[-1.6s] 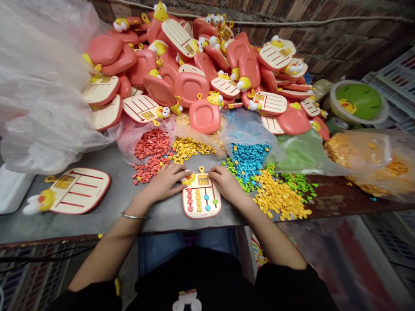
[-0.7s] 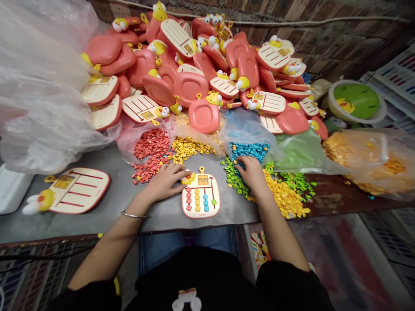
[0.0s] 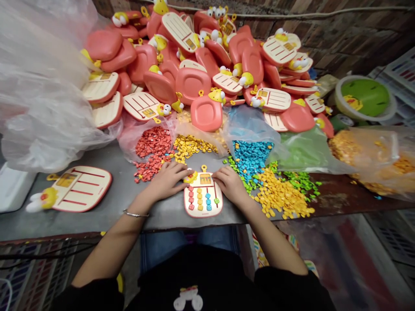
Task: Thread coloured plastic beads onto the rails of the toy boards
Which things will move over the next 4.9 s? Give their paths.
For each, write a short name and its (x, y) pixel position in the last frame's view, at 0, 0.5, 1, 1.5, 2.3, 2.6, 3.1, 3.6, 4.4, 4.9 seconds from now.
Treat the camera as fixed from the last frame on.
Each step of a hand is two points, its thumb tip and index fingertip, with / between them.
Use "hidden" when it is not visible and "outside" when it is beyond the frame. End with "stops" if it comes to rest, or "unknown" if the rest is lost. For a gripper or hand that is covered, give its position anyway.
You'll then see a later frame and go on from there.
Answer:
green bead: hidden hidden hidden (214, 179) (215, 201) stops
green bead: hidden hidden hidden hidden hidden (214, 179) (214, 194) stops
right hand: (212, 178)/(210, 181) (208, 190)/(204, 184) (233, 176)/(228, 178) (213, 179)/(212, 183) (218, 177)/(213, 177) (215, 181)/(208, 182) (223, 178)/(218, 177) (234, 189)/(228, 186) (230, 187)/(224, 186) (229, 200)/(225, 197)

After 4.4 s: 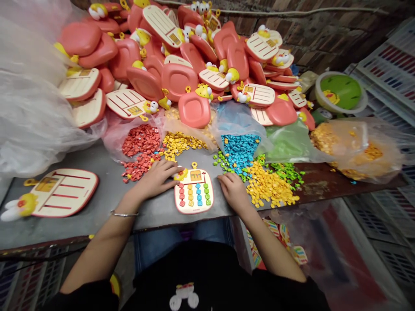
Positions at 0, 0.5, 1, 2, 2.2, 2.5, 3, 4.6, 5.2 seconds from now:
cream and pink toy board: (194, 191) (194, 191) (194, 191) (194, 191) (194, 191) (194, 191) (194, 191) (278, 244) hidden
left hand: (180, 181)/(184, 170) (180, 180)/(183, 170) (180, 181)/(184, 170) (177, 179)/(181, 169) (177, 179)/(181, 170) (177, 179)/(181, 170) (177, 179)/(181, 170) (171, 170)/(176, 161) (168, 169)/(173, 162)
right hand: (220, 181)/(214, 181) (219, 194)/(216, 191) (216, 199)/(213, 198) (215, 198)/(209, 200) (216, 196)/(210, 196) (206, 173)/(202, 170) (199, 174)/(197, 166) (285, 257)/(268, 253) (318, 215)/(315, 209)

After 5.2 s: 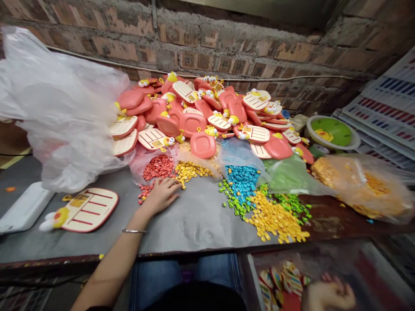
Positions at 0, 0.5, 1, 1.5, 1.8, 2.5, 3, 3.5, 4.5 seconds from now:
cream and pink toy board: (203, 145) (202, 145) (211, 192) (201, 222) (202, 222) (202, 218) (202, 219) (201, 219) (198, 211)
yellow bead: hidden hidden hidden hidden hidden (203, 195) (205, 203) (189, 215) (189, 215)
left hand: (179, 193)/(183, 187) (177, 193)/(182, 188) (175, 187)/(177, 184) (175, 193)/(177, 195) (187, 215)/(182, 203) (190, 213)/(190, 202) (190, 213)/(190, 202) (189, 210)/(193, 201) (186, 206)/(191, 197)
right hand: (332, 256)/(327, 248) (204, 149)/(213, 135) (209, 202)/(198, 200) (188, 196)/(188, 196) (187, 183)/(183, 184) (207, 198)/(206, 203) (211, 208)/(210, 209) (201, 214)/(197, 211) (208, 194)/(204, 194)

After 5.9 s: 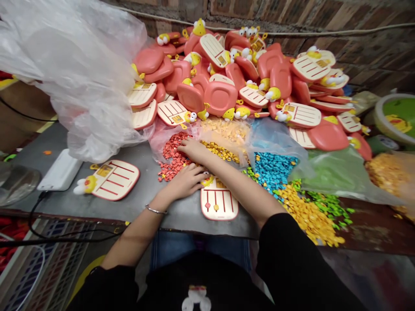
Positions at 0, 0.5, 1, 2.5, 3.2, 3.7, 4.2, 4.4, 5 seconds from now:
red bead: hidden (217, 151) (229, 179) (207, 193) (208, 206) stops
red bead: hidden hidden hidden hidden hidden (242, 179) (229, 187) (225, 192) (206, 200)
right hand: (183, 151)/(177, 151) (216, 152)/(212, 152) (229, 181)/(226, 175) (206, 195)/(204, 194) (240, 177)/(240, 179) (231, 178)/(230, 177) (230, 190)/(228, 191) (222, 193)/(224, 196) (205, 200)/(207, 204)

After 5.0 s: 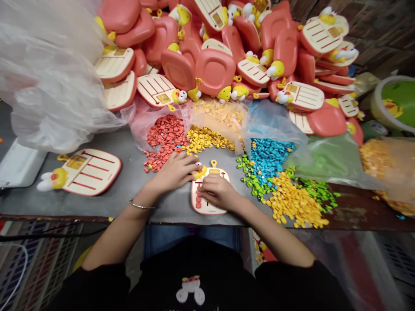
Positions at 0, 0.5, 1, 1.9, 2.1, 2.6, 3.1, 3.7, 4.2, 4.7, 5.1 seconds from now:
red bead: hidden (224, 174) (223, 172) (202, 184) (202, 188) stops
yellow bead: hidden hidden hidden hidden hidden hidden (223, 173) (210, 187) (212, 202) stops
yellow bead: hidden hidden hidden hidden hidden hidden hidden hidden hidden (224, 174) (211, 188)
right hand: (198, 192)/(200, 195) (227, 172)/(229, 168) (222, 171)/(223, 174) (210, 185)/(204, 191) (205, 191)/(201, 194) (209, 145)/(206, 146) (224, 174)/(223, 176) (210, 187)/(206, 184) (217, 151)/(215, 153) (224, 176)/(219, 177) (210, 186)/(205, 183)

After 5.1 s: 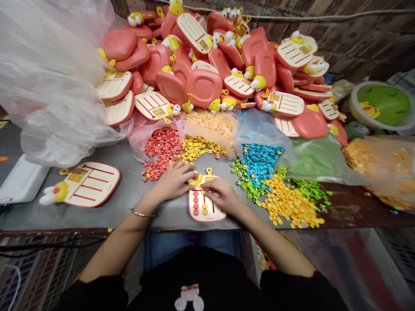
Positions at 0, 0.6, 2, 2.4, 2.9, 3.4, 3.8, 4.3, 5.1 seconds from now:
blue bead: hidden hidden hidden hidden hidden (222, 162) (220, 180) (218, 190) (214, 207)
left hand: (195, 186)/(198, 177) (195, 185)/(197, 176) (195, 186)/(198, 176) (195, 181)/(199, 172) (194, 176)/(198, 169) (195, 179)/(204, 169) (197, 183)/(205, 174) (199, 184)/(204, 174) (197, 179)/(208, 175)
right hand: (205, 192)/(200, 189) (212, 150)/(209, 152) (204, 200)/(200, 197) (254, 160)/(249, 153) (256, 156)/(250, 154) (217, 174)/(216, 178) (220, 182)/(217, 184) (218, 188)/(213, 189) (219, 201)/(216, 193)

